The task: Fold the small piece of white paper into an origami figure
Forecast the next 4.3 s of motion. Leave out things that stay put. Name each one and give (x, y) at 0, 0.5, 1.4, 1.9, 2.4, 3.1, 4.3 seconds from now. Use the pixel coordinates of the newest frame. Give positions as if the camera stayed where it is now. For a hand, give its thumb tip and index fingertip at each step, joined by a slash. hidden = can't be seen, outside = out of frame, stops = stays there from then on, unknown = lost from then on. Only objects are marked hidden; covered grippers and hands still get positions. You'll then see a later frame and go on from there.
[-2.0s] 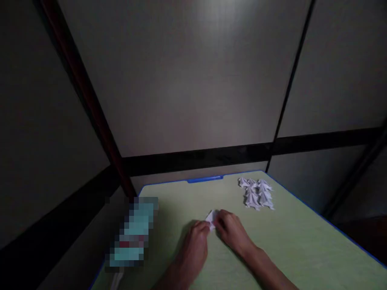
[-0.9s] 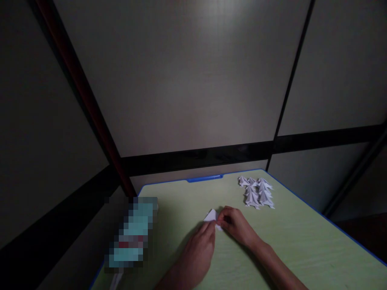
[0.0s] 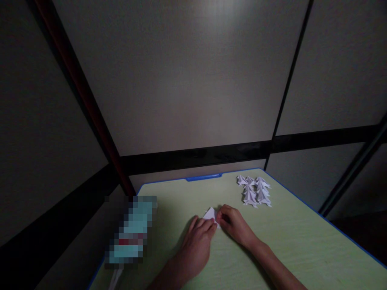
left hand: (204, 241)/(219, 226) (214, 240)/(218, 221) (212, 241)/(217, 221) (196, 223)/(199, 218) (198, 222)/(201, 221) (200, 225)/(213, 221) (194, 231)/(208, 226)
right hand: (221, 220)/(217, 224) (220, 214)/(218, 221) (220, 222)/(208, 221) (212, 231)/(199, 226) (212, 234)/(199, 226) (213, 234)/(200, 227) (211, 235)/(203, 231)

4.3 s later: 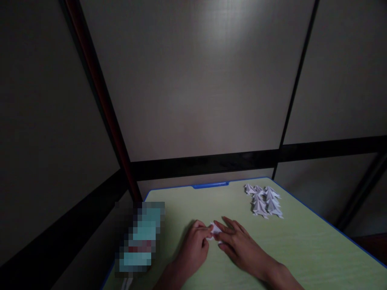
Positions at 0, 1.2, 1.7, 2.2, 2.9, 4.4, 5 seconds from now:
small white folded paper: (215, 230) (215, 232) (217, 233) (216, 233) (216, 233) (217, 233) (218, 238)
left hand: (202, 241)/(216, 236) (201, 244)/(221, 239) (203, 244)/(223, 241) (204, 245)/(223, 240) (202, 247)/(219, 241) (205, 253)/(222, 239) (201, 248)/(215, 228)
right hand: (221, 245)/(212, 241) (221, 246)/(215, 241) (225, 248)/(220, 245) (223, 247)/(218, 245) (222, 245)/(219, 247) (223, 246)/(212, 231) (223, 246)/(215, 235)

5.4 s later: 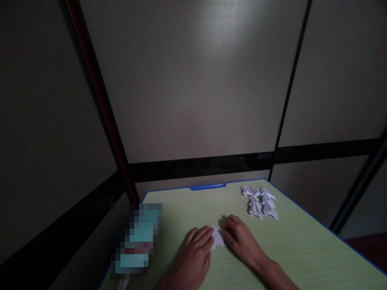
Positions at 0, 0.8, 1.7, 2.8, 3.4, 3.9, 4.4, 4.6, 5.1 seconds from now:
left hand: (205, 253)/(220, 242) (216, 260)/(222, 239) (212, 258)/(219, 239) (214, 263)/(220, 241) (215, 261)/(220, 241) (212, 263)/(220, 239) (211, 263)/(219, 242) (207, 249)/(214, 231) (208, 242)/(215, 231)
right hand: (221, 229)/(222, 235) (222, 235)/(220, 237) (221, 233)/(219, 244) (220, 236)/(216, 243) (223, 237)/(219, 244) (225, 239)/(221, 246) (223, 239)/(218, 242) (222, 239)/(215, 244) (226, 242)/(218, 252)

